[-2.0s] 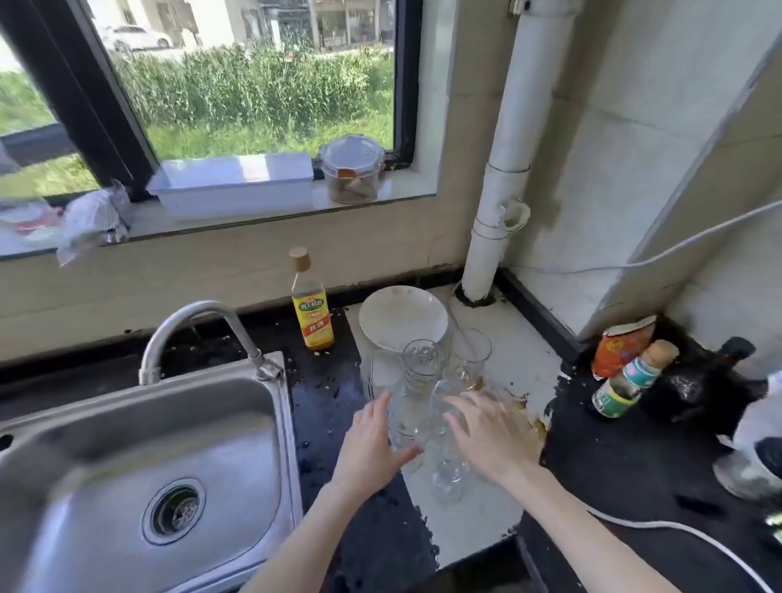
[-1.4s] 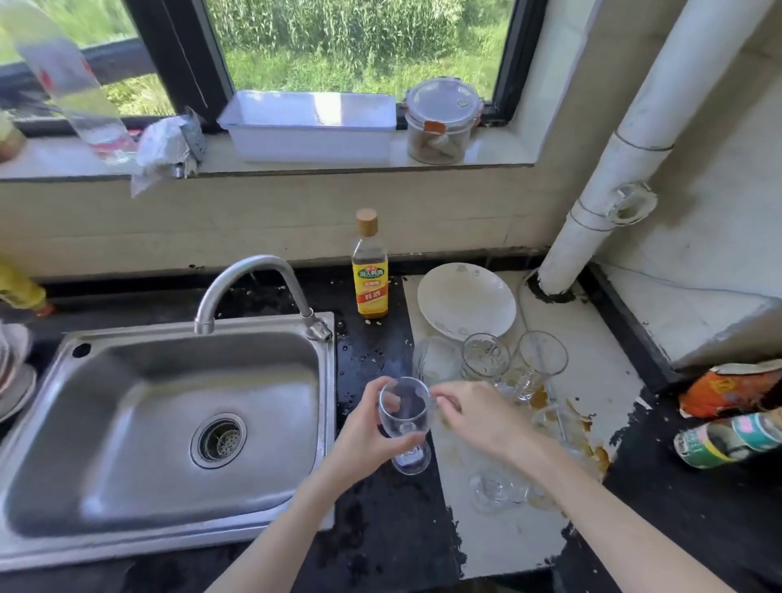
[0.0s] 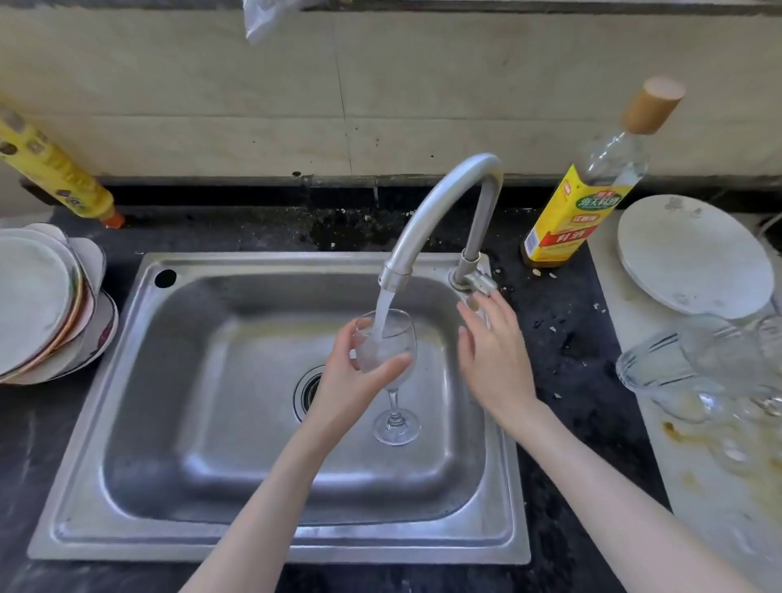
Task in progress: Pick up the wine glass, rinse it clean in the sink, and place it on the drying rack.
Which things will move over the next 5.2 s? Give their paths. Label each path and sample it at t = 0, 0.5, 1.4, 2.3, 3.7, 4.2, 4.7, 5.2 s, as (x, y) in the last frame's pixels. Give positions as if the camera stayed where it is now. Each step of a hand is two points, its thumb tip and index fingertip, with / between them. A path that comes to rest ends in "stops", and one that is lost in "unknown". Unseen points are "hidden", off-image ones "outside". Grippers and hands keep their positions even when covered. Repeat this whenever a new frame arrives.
clear wine glass: (389, 369) (406, 385) (391, 380) (399, 356) (401, 366) (394, 361) (391, 357) (374, 364)
left hand: (413, 358)/(381, 317) (421, 337)/(389, 312) (403, 330)/(379, 327) (383, 392)/(402, 388) (376, 395)/(395, 394) (380, 380)/(375, 377) (382, 372)/(362, 367) (375, 331)/(341, 356)
right hand: (465, 328)/(464, 303) (424, 324)/(363, 357) (406, 328)/(390, 379) (390, 299)/(375, 337) (399, 308)/(376, 380) (394, 318)/(364, 359) (384, 337)/(374, 351) (378, 326)/(354, 349)

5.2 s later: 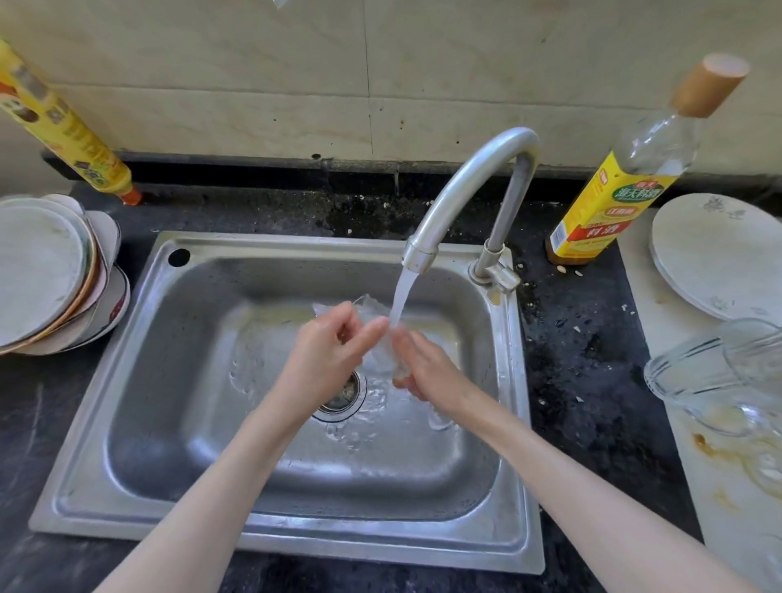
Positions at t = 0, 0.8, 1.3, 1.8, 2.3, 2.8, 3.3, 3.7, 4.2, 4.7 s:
clear wine glass: (389, 352) (372, 334) (365, 357) (348, 327) (377, 329) (404, 363) (412, 352) (415, 330) (401, 341) (425, 372)
left hand: (391, 317)/(355, 341) (338, 285)/(358, 308) (331, 338)/(364, 359) (330, 290)/(295, 293) (396, 305)/(361, 281) (446, 379)/(400, 318) (455, 369)/(406, 307) (455, 343)/(411, 283) (429, 341)/(373, 307) (420, 417)/(380, 363)
right hand: (395, 313)/(368, 337) (391, 338)/(377, 353) (375, 337)/(375, 335) (383, 358)/(395, 346) (383, 359)/(401, 389) (440, 355)/(438, 351) (488, 298)/(506, 275) (517, 263)/(523, 266) (464, 373)/(453, 391) (453, 337)/(444, 347)

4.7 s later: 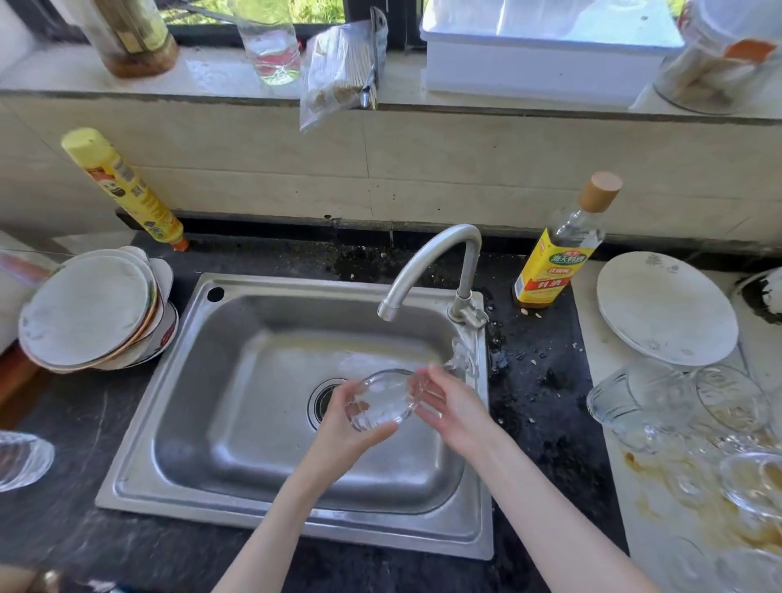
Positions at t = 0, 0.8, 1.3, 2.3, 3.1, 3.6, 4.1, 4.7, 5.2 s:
clear wine glass: (401, 391) (396, 396) (453, 455) hidden hidden hidden hidden hidden hidden
left hand: (395, 426)/(368, 383) (394, 444)/(364, 395) (327, 519)/(369, 406) unknown
right hand: (424, 365)/(415, 372) (394, 380)/(397, 381) (431, 464)/(423, 459) unknown

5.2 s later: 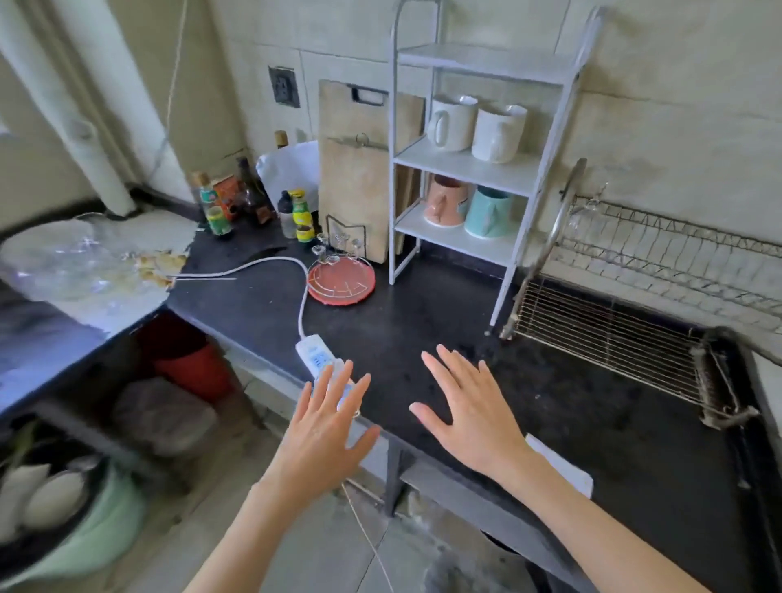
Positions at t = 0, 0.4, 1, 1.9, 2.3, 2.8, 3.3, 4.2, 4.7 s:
small clear wine glass: hidden hidden (93, 287) (93, 287) outside outside outside outside outside
left hand: (378, 427)/(364, 386) (119, 490)/(106, 452) outside (7, 309)/outside outside outside outside outside outside
right hand: (414, 401)/(423, 347) (150, 454)/(171, 391) (42, 331)/(51, 305) (56, 279)/(85, 261) outside outside outside outside outside

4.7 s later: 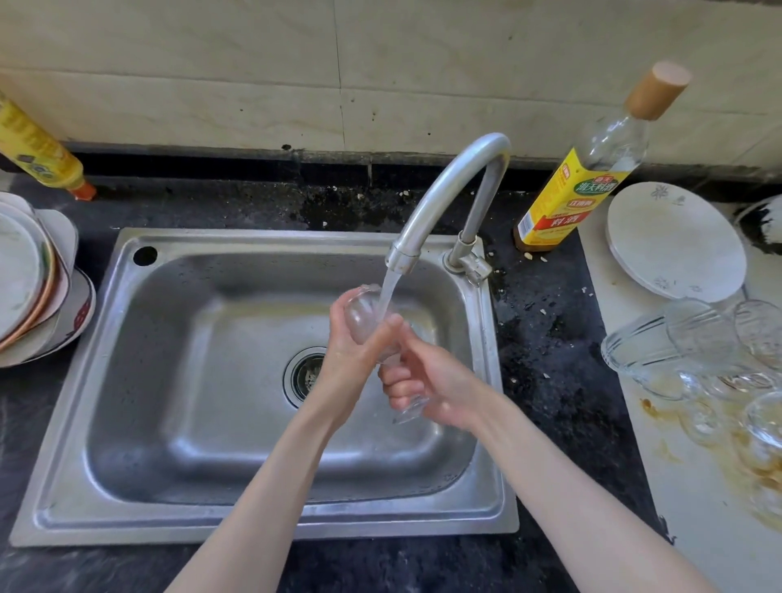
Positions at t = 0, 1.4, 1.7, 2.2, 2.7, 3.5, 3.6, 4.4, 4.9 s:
small clear wine glass: (382, 342) (377, 348) (391, 341) (393, 347) (393, 350) (393, 312) (387, 304) (404, 334) (395, 323)
left hand: (406, 314)/(377, 295) (335, 286)/(364, 309) (408, 332)/(381, 281) (396, 313)/(391, 288) (348, 284)/(379, 316) (395, 326)/(400, 329) (405, 323)/(394, 320) (387, 354)/(382, 348) (385, 347)/(373, 335)
right hand: (399, 312)/(366, 348) (377, 316)/(359, 356) (397, 315)/(379, 355) (408, 305)/(362, 345) (407, 304)/(368, 346) (407, 262)/(373, 319) (400, 271)/(376, 297) (414, 280)/(375, 330) (400, 280)/(380, 322)

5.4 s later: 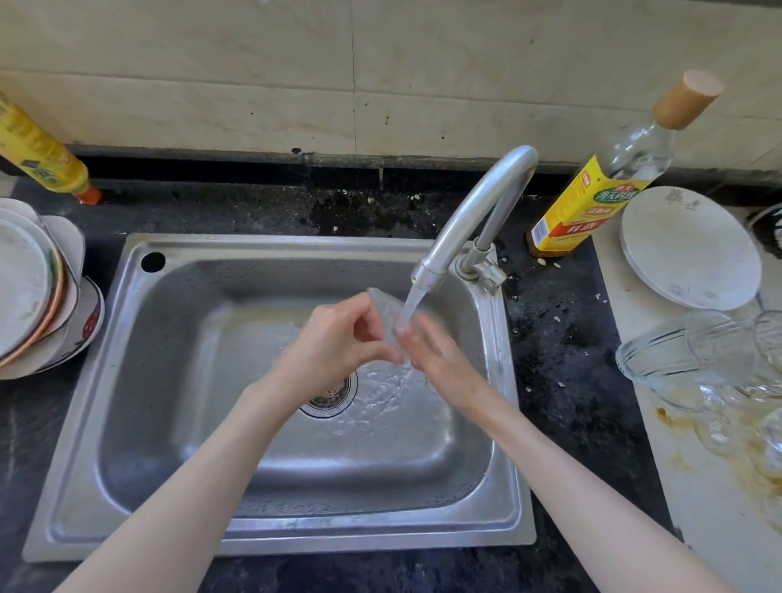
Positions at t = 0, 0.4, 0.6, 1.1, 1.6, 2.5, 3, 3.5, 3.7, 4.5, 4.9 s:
small clear wine glass: (397, 328) (405, 346) (375, 334) (369, 319) (366, 343) (381, 327) (376, 338) (412, 354) (418, 353) (424, 363) (404, 342)
left hand: (402, 355)/(377, 339) (412, 346)/(379, 340) (366, 289)/(349, 313) (343, 270)/(338, 296) (336, 322)/(342, 315) (373, 343)/(359, 333) (349, 313)/(344, 304) (377, 305)/(380, 315) (383, 324)/(397, 307) (376, 321)/(373, 342) (371, 337)/(372, 352)
right hand: (400, 309)/(380, 324) (417, 296)/(378, 356) (390, 348)/(378, 361) (390, 303)/(381, 326) (387, 311)/(372, 319) (417, 293)/(400, 315) (411, 317)/(410, 329) (407, 367)/(423, 334) (427, 348)/(432, 337) (467, 329)/(438, 315) (480, 287)/(490, 267)

